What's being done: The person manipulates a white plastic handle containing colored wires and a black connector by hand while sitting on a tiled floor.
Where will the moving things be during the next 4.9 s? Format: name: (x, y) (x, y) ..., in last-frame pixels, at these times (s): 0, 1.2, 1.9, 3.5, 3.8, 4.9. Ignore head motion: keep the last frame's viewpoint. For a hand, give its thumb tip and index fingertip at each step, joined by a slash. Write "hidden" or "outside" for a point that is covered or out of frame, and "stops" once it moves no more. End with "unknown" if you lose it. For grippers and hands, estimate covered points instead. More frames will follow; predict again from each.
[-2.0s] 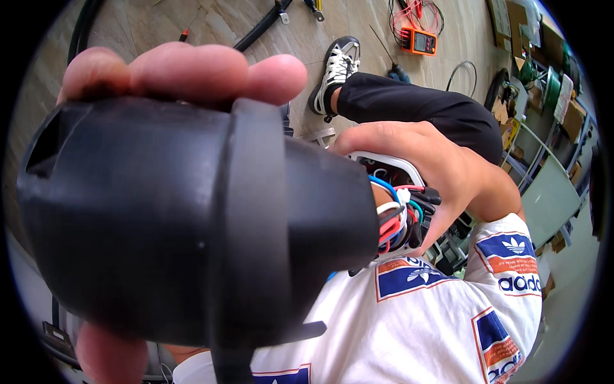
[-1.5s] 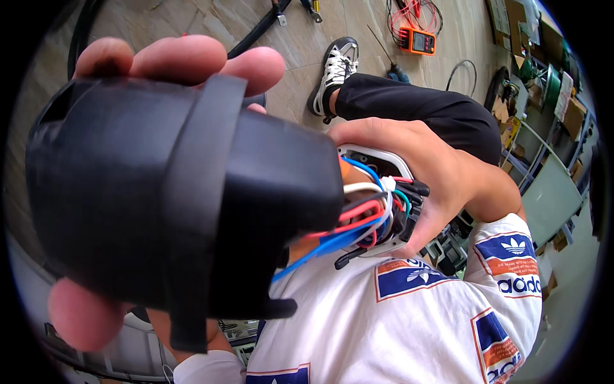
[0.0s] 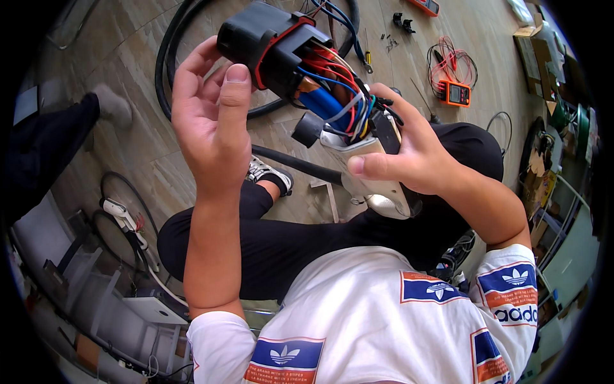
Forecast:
white charging gun handle with colored wires and black connector: (341, 115) (338, 108) (336, 107) (338, 83) (308, 75) (192, 40)
left hand: (245, 66)/(221, 39) (274, 67)/(242, 29) (277, 66)/(239, 28) (321, 157)/(308, 137) (268, 154)/(254, 145) (79, 202)/(50, 206)
right hand: (355, 166)/(351, 104) (334, 125)/(335, 83) (331, 125)/(336, 79) (377, 19)/(354, 21) outside/(354, 4) (483, 66)/(507, 1)

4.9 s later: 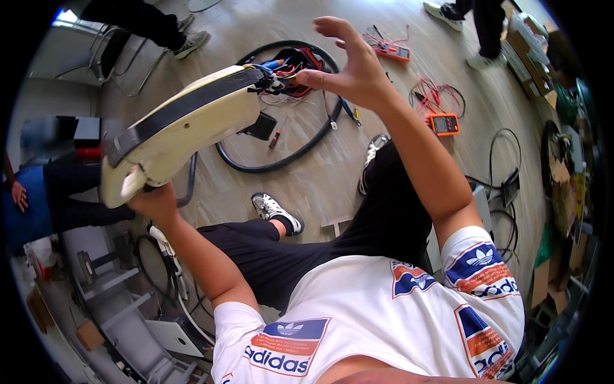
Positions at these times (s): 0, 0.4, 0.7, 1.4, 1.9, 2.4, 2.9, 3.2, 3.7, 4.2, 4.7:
white charging gun handle with colored wires and black connector: (206, 110) (204, 129) (222, 168) (214, 212) (212, 214) (217, 197) (201, 167) (197, 152) (206, 134) (215, 124) (223, 118)
left hand: (153, 162)/(138, 159) (124, 157)/(107, 157) (116, 184)/(103, 179) (95, 208)/(82, 208) (95, 212)/(82, 211) (105, 200)/(90, 198) (130, 180)/(111, 176) (147, 167)/(129, 163) (152, 155)/(143, 158) (166, 149)/(154, 149) (174, 144)/(163, 143)
right hand: (300, 81)/(315, 32) (298, 143)/(286, 90) (304, 169)/(286, 122) (304, 177)/(280, 127) (300, 175)/(278, 124) (301, 175)/(285, 120) (301, 173)/(284, 121) (293, 175)/(284, 123) (295, 171)/(292, 135) (296, 164)/(300, 143) (298, 160)/(304, 145)

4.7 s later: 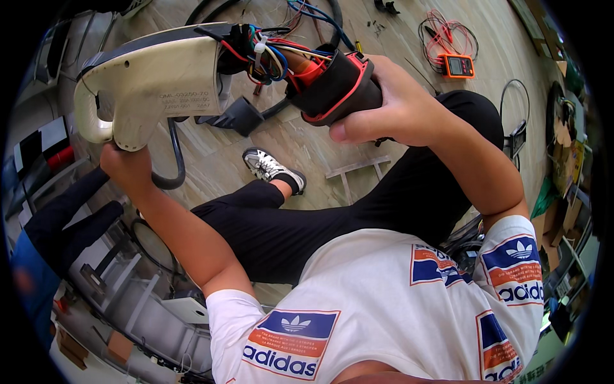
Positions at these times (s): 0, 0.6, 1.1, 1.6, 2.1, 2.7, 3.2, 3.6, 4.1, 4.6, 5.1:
white charging gun handle with colored wires and black connector: (192, 75) (205, 68) (201, 79) (197, 104) (207, 152) (206, 169) (216, 210) (221, 219) (216, 210) (213, 205) (212, 159)
left hand: (134, 126)/(121, 130) (141, 123)/(126, 124) (131, 137)/(116, 139) (109, 167)/(92, 174) (108, 187)/(87, 180) (109, 187)/(89, 184) (102, 195)/(86, 196) (103, 202)/(88, 205) (108, 195)/(92, 200) (111, 188)/(93, 194) (113, 183)/(94, 191)
right hand: (335, 136)/(330, 102) (340, 125)/(325, 99) (335, 120)/(320, 71) (319, 119)/(305, 34) (324, 146)/(297, 48) (345, 157)/(297, 65) (342, 167)/(297, 99) (351, 175)/(293, 95) (347, 175)/(291, 97) (346, 174)/(292, 93) (335, 137)/(302, 53)

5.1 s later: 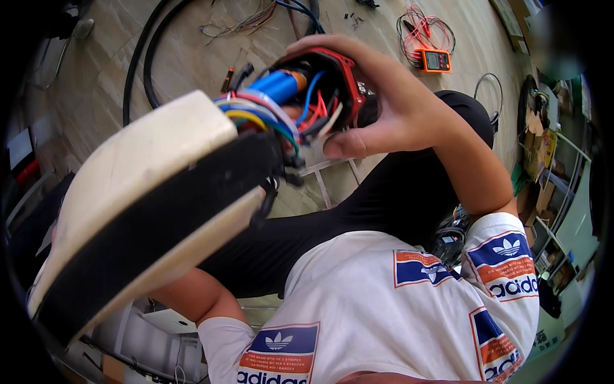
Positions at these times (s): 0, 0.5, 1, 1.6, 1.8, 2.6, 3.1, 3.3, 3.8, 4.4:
white charging gun handle with colored wires and black connector: (192, 173) (186, 116) (185, 109) (181, 110) (183, 103) (142, 101) (147, 72) (164, 67) (183, 70) (179, 70)
left hand: (80, 204)/(61, 215) (87, 193)/(70, 206) (91, 178)/(72, 195) (91, 177)/(74, 195) (92, 175)/(75, 194) (66, 194)/(55, 204) (85, 145)/(71, 154) (92, 139)/(78, 144) (101, 128)/(85, 128) (102, 131)/(88, 132)
right hand: (335, 146)/(302, 48) (334, 75)/(332, 62) (323, 82)/(325, 71) (323, 83)/(320, 65) (319, 67)/(322, 56) (307, 102)/(297, 29) (303, 131)/(287, 87) (316, 137)/(301, 107) (338, 146)/(302, 115) (345, 167)/(295, 122)

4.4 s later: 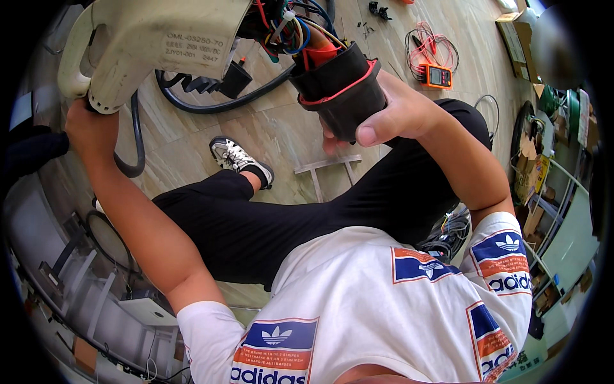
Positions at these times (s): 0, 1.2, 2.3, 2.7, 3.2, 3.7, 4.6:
white charging gun handle with colored wires and black connector: (206, 36) (199, 40) (250, 5) outside (183, 23) (183, 13) (184, 15)
left hand: (110, 92)/(95, 91) (114, 89)/(99, 87) (168, 50)/(156, 46) (167, 48)/(157, 45) (120, 82)/(117, 73) (123, 77)/(117, 67) (124, 81)/(112, 78)
right hand: (362, 141)/(312, 101) (382, 176)/(311, 119) (436, 31)/(352, 103) (438, 38)/(351, 35) (374, 114)/(369, 19) (372, 93)/(371, 14) (362, 87)/(368, 6)

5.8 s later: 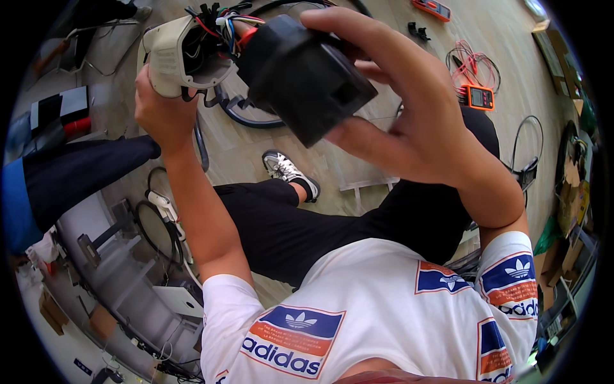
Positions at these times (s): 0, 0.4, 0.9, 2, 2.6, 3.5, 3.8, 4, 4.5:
white charging gun handle with colored wires and black connector: (211, 58) (175, 98) (171, 104) (165, 82) (168, 76) (179, 100) (177, 91) (182, 80) (193, 65)
left hand: (195, 76)/(154, 63) (162, 92)/(125, 89) (157, 88)/(127, 87) (158, 85)/(132, 80) (154, 94)/(122, 91) (192, 87)/(162, 74) (186, 81)/(157, 70) (180, 74)/(152, 64) (181, 74)/(153, 66)
right hand: (328, 122)/(313, 28) (296, 202)/(262, 132) (265, 214)/(231, 164) (253, 166)/(207, 82) (283, 142)/(224, 57) (267, 219)/(207, 166) (264, 213)/(200, 144) (270, 197)/(208, 123) (273, 168)/(234, 86)

